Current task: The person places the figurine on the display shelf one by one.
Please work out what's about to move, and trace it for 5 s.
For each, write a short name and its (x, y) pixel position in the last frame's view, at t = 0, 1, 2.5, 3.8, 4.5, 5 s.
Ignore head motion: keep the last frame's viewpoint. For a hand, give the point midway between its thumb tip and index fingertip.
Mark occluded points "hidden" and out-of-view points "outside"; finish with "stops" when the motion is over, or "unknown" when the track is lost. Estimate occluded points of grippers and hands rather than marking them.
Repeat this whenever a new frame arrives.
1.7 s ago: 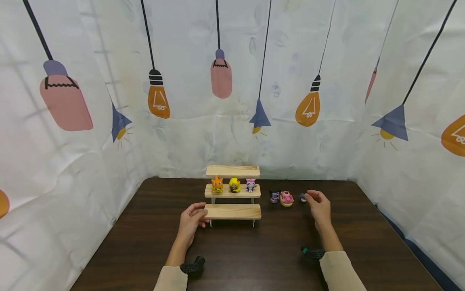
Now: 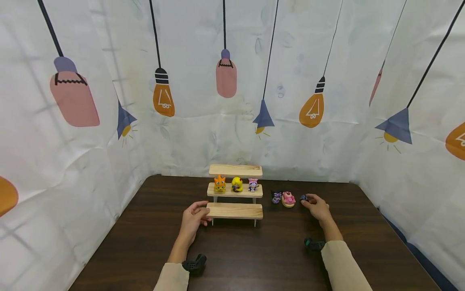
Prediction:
small blue figurine with white base: (304, 198) (302, 199) (304, 200) (307, 201) (297, 191) (285, 191)
right hand: (300, 199) (299, 204) (298, 200) (299, 200) (292, 193) (281, 193)

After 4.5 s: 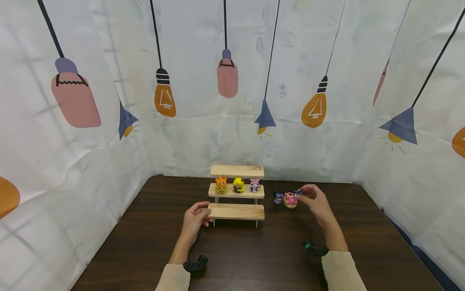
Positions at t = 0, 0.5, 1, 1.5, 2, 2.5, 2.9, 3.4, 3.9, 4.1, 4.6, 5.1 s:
small blue figurine with white base: (299, 192) (287, 192) (273, 194) (253, 202) (232, 211) (224, 208) (222, 209) stops
right hand: (294, 194) (282, 194) (267, 196) (246, 204) (224, 213) (215, 210) (212, 210) (211, 209) (209, 208) (209, 209) (210, 208) (217, 208)

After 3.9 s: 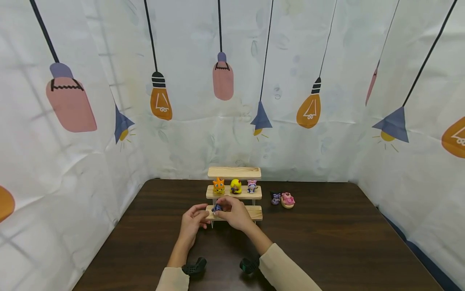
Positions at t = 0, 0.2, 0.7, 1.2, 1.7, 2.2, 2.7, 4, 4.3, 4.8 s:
right hand: (207, 210) (207, 211) (208, 210) (215, 209) (234, 213) (252, 210) (281, 195) (284, 200) stops

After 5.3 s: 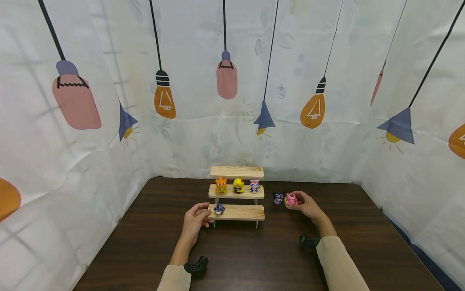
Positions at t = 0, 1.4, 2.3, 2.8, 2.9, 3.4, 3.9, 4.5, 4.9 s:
pink bear figurine: (291, 200) (293, 203) (291, 200) (285, 197) (282, 197) (273, 197) (260, 202) (248, 208) (243, 210)
right hand: (285, 202) (287, 205) (285, 201) (278, 198) (276, 198) (265, 199) (253, 204) (240, 210) (234, 211)

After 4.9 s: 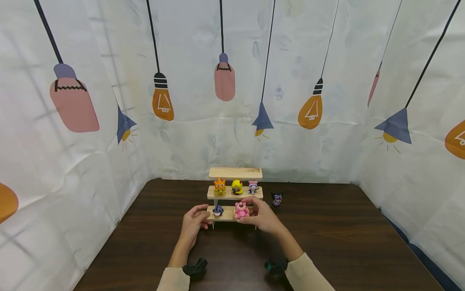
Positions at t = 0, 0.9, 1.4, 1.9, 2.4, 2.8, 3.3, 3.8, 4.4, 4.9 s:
right hand: (233, 213) (228, 212) (228, 212) (230, 212) (229, 211) (229, 210) (229, 210) (234, 212) (265, 197) (278, 196)

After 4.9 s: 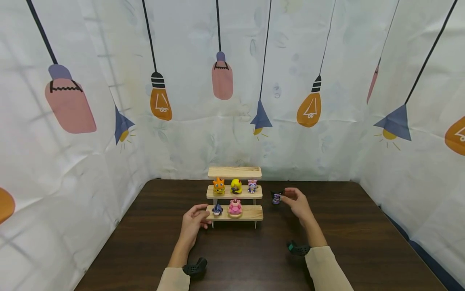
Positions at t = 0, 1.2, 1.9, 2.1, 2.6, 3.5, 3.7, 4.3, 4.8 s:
right hand: (277, 195) (273, 198) (270, 198) (270, 198) (271, 199) (274, 204) (274, 205) (273, 205) (270, 199)

